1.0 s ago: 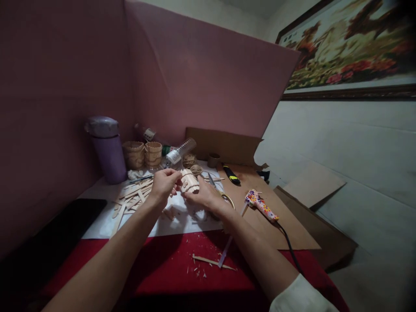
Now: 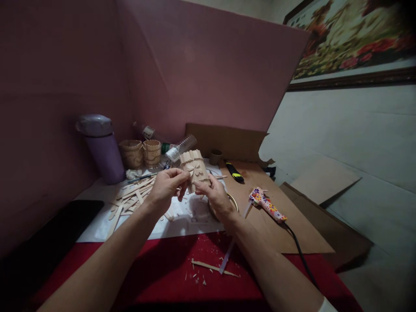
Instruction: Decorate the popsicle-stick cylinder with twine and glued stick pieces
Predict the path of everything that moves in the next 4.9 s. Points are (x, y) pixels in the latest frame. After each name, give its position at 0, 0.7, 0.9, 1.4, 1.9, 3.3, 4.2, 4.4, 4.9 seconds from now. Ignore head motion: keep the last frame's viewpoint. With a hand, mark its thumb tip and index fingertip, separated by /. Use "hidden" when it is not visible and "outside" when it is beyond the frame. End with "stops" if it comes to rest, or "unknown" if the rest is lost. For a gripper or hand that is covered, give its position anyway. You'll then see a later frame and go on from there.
popsicle-stick cylinder: (195, 170) (193, 170) (191, 170) (187, 174) (191, 170) (188, 184) (185, 190) stops
gold-handled scissors: (231, 200) (231, 200) (231, 200) (231, 200) (231, 200) (231, 200) (216, 194) (222, 187) (198, 199)
small cut stick piece: (192, 173) (191, 173) (190, 173) (188, 175) (189, 174) (182, 170) (177, 164) (179, 166) (181, 166)
left hand: (193, 172)/(185, 182) (194, 171)/(187, 181) (195, 171)/(184, 182) (191, 172)/(185, 181) (193, 171)/(183, 178) (186, 173)/(181, 178) (182, 166)/(177, 168) (183, 168)/(178, 170) (183, 167)/(180, 171)
right hand: (194, 182)/(195, 174) (194, 181)/(194, 175) (193, 183)/(194, 175) (194, 183)/(192, 179) (194, 183)/(193, 176) (191, 185)/(203, 179) (216, 194)/(216, 191) (212, 182)/(218, 185) (206, 193)/(193, 197)

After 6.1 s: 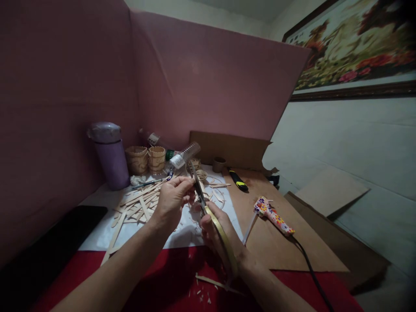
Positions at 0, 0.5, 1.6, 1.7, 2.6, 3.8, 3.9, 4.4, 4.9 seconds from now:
gold-handled scissors: (207, 211) (206, 212) (208, 214) (208, 214) (233, 197) (243, 195) (242, 196) (244, 195) (229, 201)
small cut stick piece: (194, 179) (196, 179) (198, 181) (199, 181) (211, 192) (215, 200) (213, 199) (213, 197) (207, 190)
left hand: (199, 179)/(194, 184) (201, 179)/(196, 185) (203, 181)/(197, 189) (203, 182)/(197, 188) (214, 194)/(210, 191) (220, 197)/(213, 206) (218, 196)/(212, 205) (218, 194)/(213, 204) (211, 189)/(204, 195)
right hand: (205, 214)/(198, 215) (189, 217)/(193, 211) (190, 214)/(196, 215) (189, 215)/(195, 215) (213, 200)/(220, 191) (217, 196)/(228, 191) (219, 194)/(227, 190) (216, 196)/(227, 191) (218, 192)/(212, 193)

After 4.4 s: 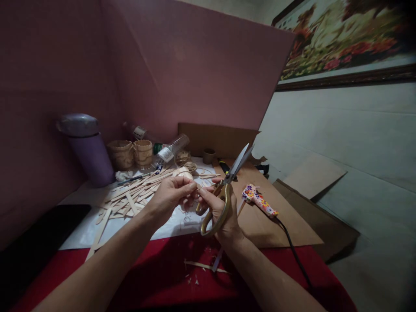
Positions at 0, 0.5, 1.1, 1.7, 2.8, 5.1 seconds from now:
gold-handled scissors: (227, 182) (212, 189) (191, 200) (191, 201) (191, 201) (205, 190)
small cut stick piece: (198, 186) (192, 180) (179, 169) (179, 169) stops
left hand: (202, 183)/(198, 193) (195, 179)/(189, 185) (182, 169)/(177, 172) stops
right hand: (201, 185)/(213, 180) (201, 181)/(198, 184) (189, 203)/(181, 203) (181, 201)/(182, 202) (184, 204)/(183, 206) (209, 196)/(210, 193)

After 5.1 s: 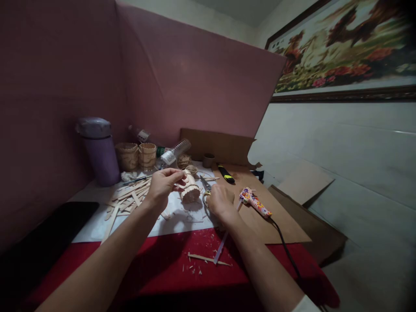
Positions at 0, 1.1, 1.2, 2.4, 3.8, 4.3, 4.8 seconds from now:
popsicle-stick cylinder: (188, 187) (193, 173) (193, 173) (193, 170) (191, 172) (192, 170) (187, 168)
gold-handled scissors: (207, 191) (229, 195) stops
left hand: (189, 172)/(185, 175) (184, 176)/(189, 178) (183, 175)/(189, 179) (186, 174)/(190, 175) (188, 174)/(186, 176) (190, 168)/(181, 165) (190, 170)/(180, 164)
right hand: (210, 197)/(210, 195) (192, 182)/(191, 173) (192, 182)/(191, 172) (190, 183)/(196, 166) (188, 182)/(190, 171) (188, 182)/(194, 168) (187, 184)/(194, 167)

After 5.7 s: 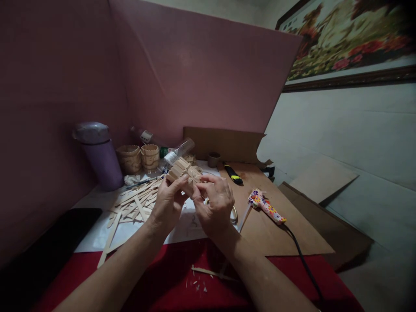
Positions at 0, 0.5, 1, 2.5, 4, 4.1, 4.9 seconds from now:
right hand: (198, 187)/(195, 189) (200, 189)/(194, 184) (194, 196)/(188, 183) (196, 188)/(194, 186) (190, 196)/(188, 186) (190, 196)/(188, 186) (194, 190)/(193, 191)

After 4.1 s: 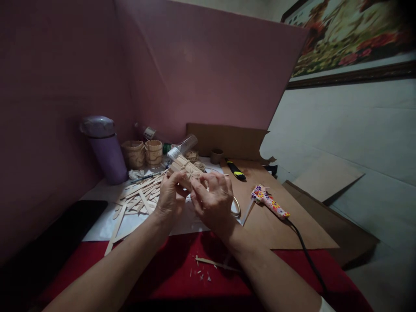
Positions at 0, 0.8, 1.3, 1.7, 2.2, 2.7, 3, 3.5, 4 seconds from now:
popsicle-stick cylinder: (186, 172) (188, 173) (166, 169) (169, 169) (185, 172) (190, 173) (191, 174) (200, 182) (207, 189)
floral hot glue gun: (266, 198) (266, 198) (266, 198) (266, 198) (262, 195) (267, 201) (282, 186) (277, 193) (250, 201)
left hand: (187, 172)/(182, 168) (192, 172)/(185, 169) (164, 159)/(160, 159) (164, 158)/(165, 156) (180, 159)/(185, 154) (184, 163)/(191, 159) (186, 163)/(192, 159) (198, 170)/(204, 168) (208, 179)/(209, 174)
right hand: (194, 189)/(191, 179) (198, 182)/(197, 184) (198, 187)/(200, 189) (208, 180)/(206, 184) (258, 202)/(261, 199) (264, 203)/(264, 201) (280, 187)/(282, 189) (266, 213)/(261, 207) (242, 213)/(251, 239)

